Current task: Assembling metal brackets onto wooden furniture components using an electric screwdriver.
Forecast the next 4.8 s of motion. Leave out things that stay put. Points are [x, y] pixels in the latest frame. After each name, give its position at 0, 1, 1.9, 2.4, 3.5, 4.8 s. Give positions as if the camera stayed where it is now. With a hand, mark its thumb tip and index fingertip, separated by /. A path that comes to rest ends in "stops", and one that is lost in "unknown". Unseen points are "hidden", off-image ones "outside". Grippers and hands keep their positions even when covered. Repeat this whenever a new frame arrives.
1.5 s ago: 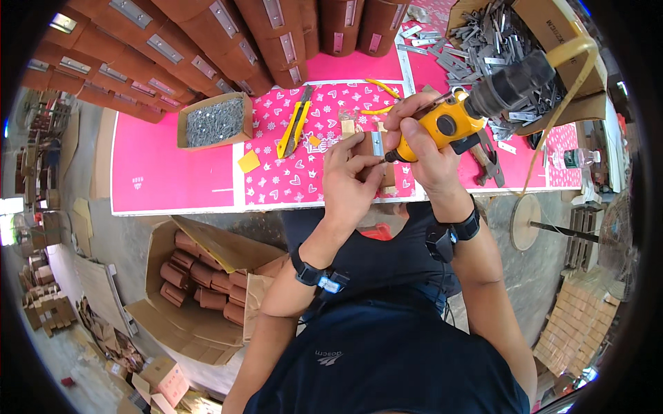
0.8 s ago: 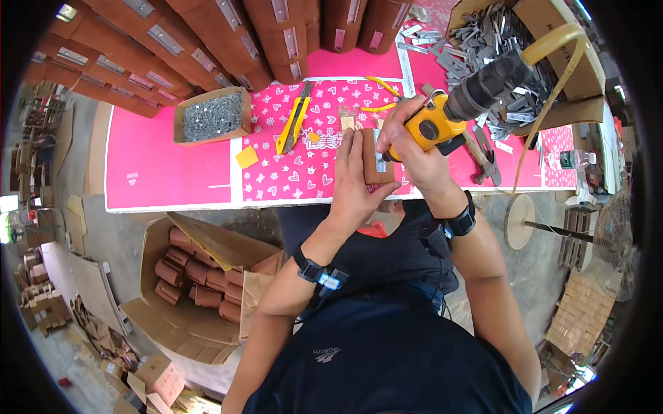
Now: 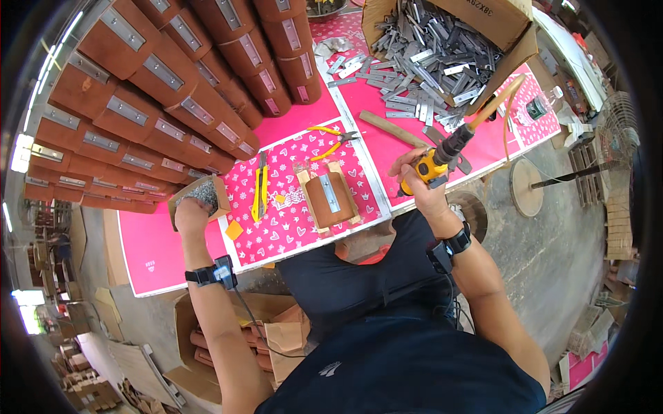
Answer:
yellow electric screwdriver: [435, 164] [430, 155] [430, 152] [386, 159] [452, 153] [408, 154]
left hand: [206, 207]/[201, 207] [194, 207]/[190, 208] [208, 207]/[203, 210] [234, 205]/[234, 196] [338, 226]/[338, 219] [340, 206]/[338, 198]
right hand: [403, 169]/[405, 162] [399, 161]/[400, 159] [406, 153]/[407, 150] [374, 170]/[379, 163] [413, 173]/[409, 162] [359, 167]/[358, 156]

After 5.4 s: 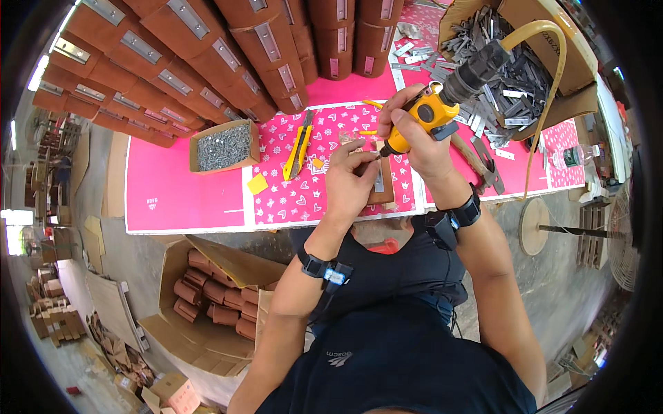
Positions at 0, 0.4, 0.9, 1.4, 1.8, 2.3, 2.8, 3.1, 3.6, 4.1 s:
yellow electric screwdriver: [436, 108] [424, 112] [443, 124] [488, 175] [484, 174] [493, 188] [492, 214] [492, 212] [492, 209] [489, 202]
brown wooden furniture component: [379, 180] [379, 180] [379, 180] [378, 175] [366, 174] [373, 177] stops
left hand: [376, 166]/[373, 155] [379, 177]/[363, 145] [381, 178]/[363, 144] [378, 200]/[375, 145] [363, 205]/[348, 149] [388, 158]/[381, 125] [443, 123]/[447, 112] [441, 122]/[444, 109] [373, 139]/[370, 109] [371, 142]/[366, 120]
right hand: [394, 113]/[394, 107] [387, 121]/[386, 116] [403, 130]/[405, 121] [464, 170]/[468, 164] [457, 174]/[463, 168] [467, 180]/[476, 173] [468, 196]/[477, 188] [468, 194]/[477, 187] [467, 190]/[474, 184] [465, 187]/[474, 181]

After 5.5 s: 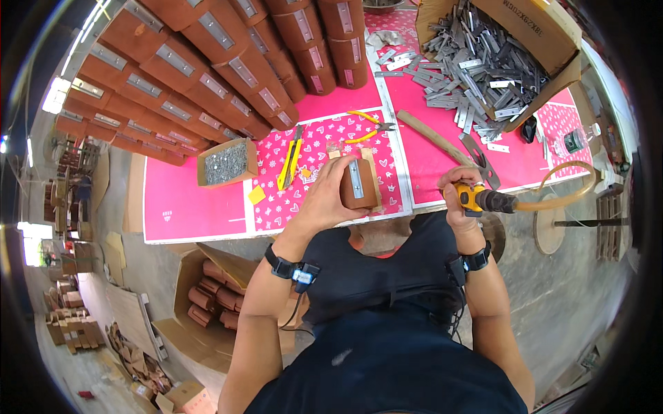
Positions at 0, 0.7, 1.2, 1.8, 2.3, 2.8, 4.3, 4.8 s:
yellow electric screwdriver: [473, 199] [481, 186] [477, 180] [473, 176] [476, 179] [471, 166] [403, 153] [376, 138]
small screw: hidden hidden hidden [281, 180] [303, 178] [310, 184] [362, 195] [362, 185]
left hand: [365, 212]/[354, 157] [230, 158]/[225, 155] [226, 165]/[224, 166] [273, 180]/[278, 176] [297, 182]/[303, 176] [304, 186]/[309, 184] [358, 201]/[356, 192] [365, 196]/[356, 182]
right hand: [446, 184]/[454, 176] [452, 176]/[460, 170] [450, 174]/[457, 165] [446, 172]/[454, 163] [447, 173]/[455, 164] [444, 165]/[451, 156] [355, 167]/[355, 157] [342, 155]/[341, 147]

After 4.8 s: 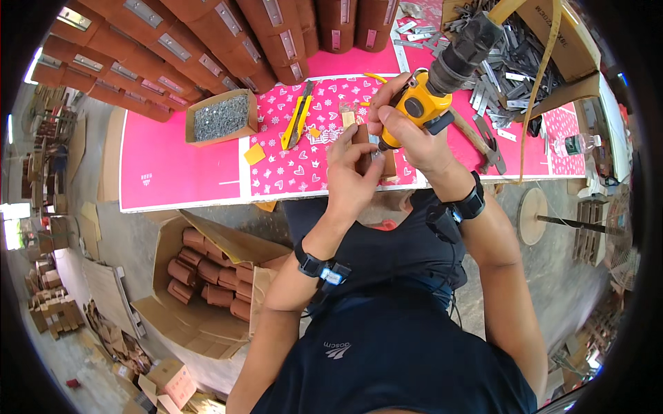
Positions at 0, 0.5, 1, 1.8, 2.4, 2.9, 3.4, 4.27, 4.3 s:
yellow electric screwdriver: [425, 100] [414, 105] [497, 141] [480, 143] [502, 119] [487, 116] [478, 113] [414, 75] [413, 74]
small screw: hidden hidden hidden hidden [381, 169] [388, 171] [388, 171] [377, 132] [376, 131]
left hand: [380, 163]/[373, 147] [395, 175]/[364, 129] [272, 128]/[263, 121] [227, 118]/[222, 118] [372, 173]/[372, 154] [380, 178]/[381, 170] [379, 177]/[379, 168] [377, 136]/[370, 132] [377, 137]/[370, 133]
right hand: [383, 112]/[383, 103] [372, 124]/[376, 115] [464, 137]/[469, 129] [449, 140]/[455, 135] [470, 112]/[461, 102] [447, 118]/[437, 108] [431, 122]/[426, 111] [375, 88]/[373, 77] [374, 89]/[372, 78]

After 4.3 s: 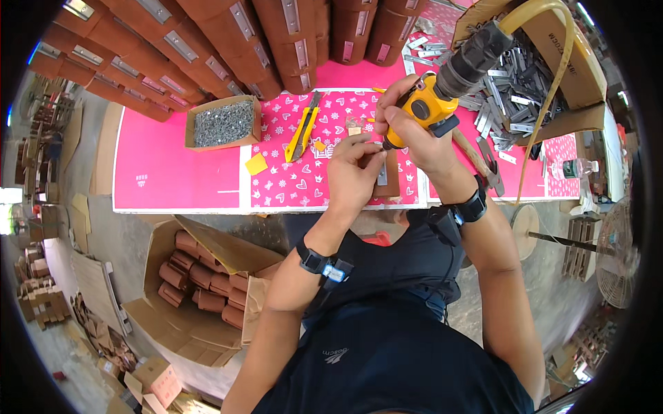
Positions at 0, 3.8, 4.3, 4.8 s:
yellow electric screwdriver: [431, 100] [475, 134] [477, 137] [471, 133]
right hand: [390, 111]/[389, 100] [455, 141]/[457, 134] stops

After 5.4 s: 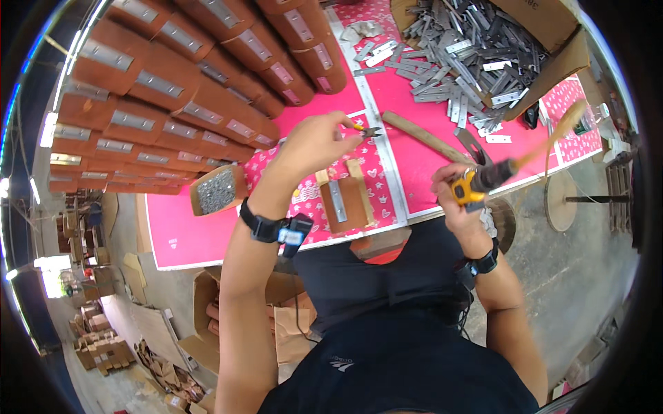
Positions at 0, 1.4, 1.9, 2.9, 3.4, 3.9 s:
yellow electric screwdriver: [469, 186] [487, 214] [470, 262] [484, 221] [484, 217] [479, 212]
flat metal bracket: hidden hidden hidden [334, 161] [348, 182] [345, 189]
left hand: [353, 145]/[342, 129] [345, 195]/[338, 151] [425, 105]/[427, 96] [340, 160]/[332, 142] [348, 178]/[343, 161] [362, 222]/[343, 164]
right hand: [438, 186]/[443, 175] [457, 202]/[465, 191] [444, 241]/[455, 230] [454, 207]/[460, 198] [453, 204]/[462, 194] [448, 202]/[456, 192]

